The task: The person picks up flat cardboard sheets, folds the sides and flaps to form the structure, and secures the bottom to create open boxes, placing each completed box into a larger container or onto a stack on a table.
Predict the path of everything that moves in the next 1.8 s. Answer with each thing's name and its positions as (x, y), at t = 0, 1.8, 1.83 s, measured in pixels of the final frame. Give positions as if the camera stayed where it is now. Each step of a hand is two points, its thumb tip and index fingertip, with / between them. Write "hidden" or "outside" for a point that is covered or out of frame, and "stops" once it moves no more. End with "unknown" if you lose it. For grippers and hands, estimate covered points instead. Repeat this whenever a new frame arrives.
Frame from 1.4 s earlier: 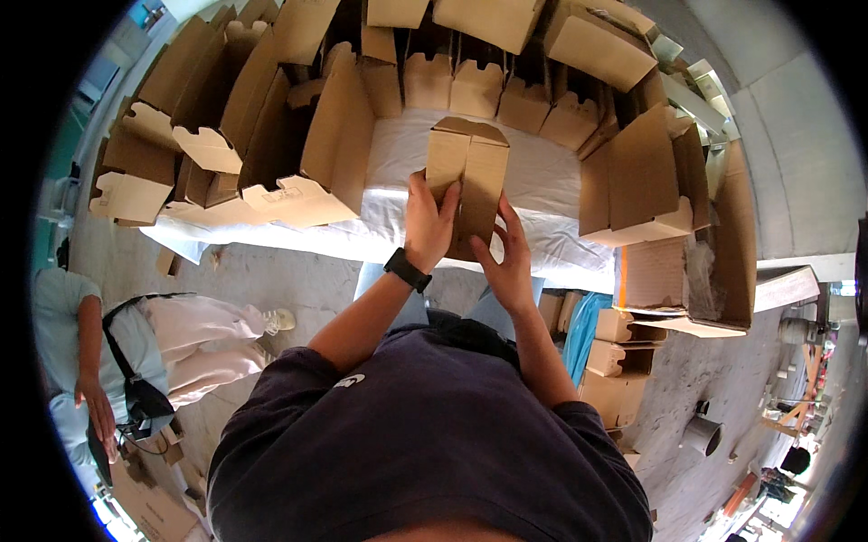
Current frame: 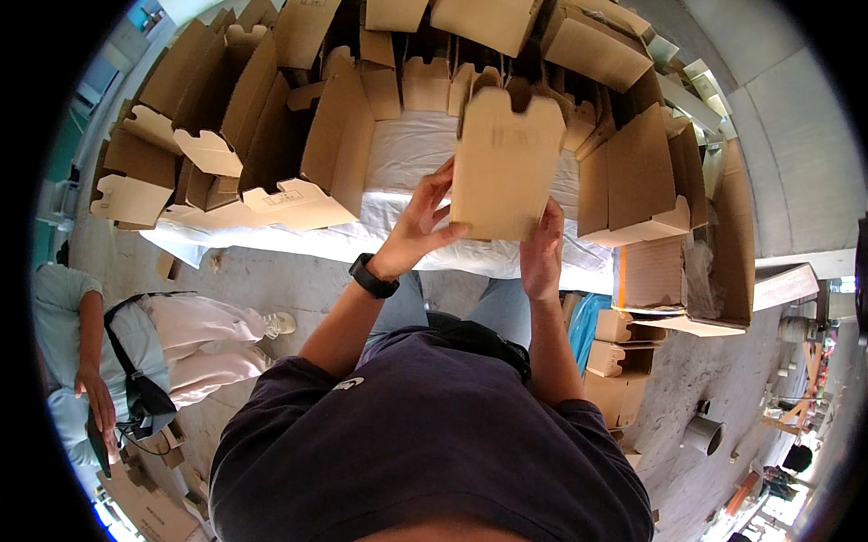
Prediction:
small brown cardboard box: (505, 165) (380, 138) (382, 140)
left hand: (462, 230)/(457, 172) (384, 213)/(368, 194) (383, 213)/(366, 196)
right hand: (545, 240)/(537, 192) (401, 204)/(418, 172) (404, 207)/(420, 176)

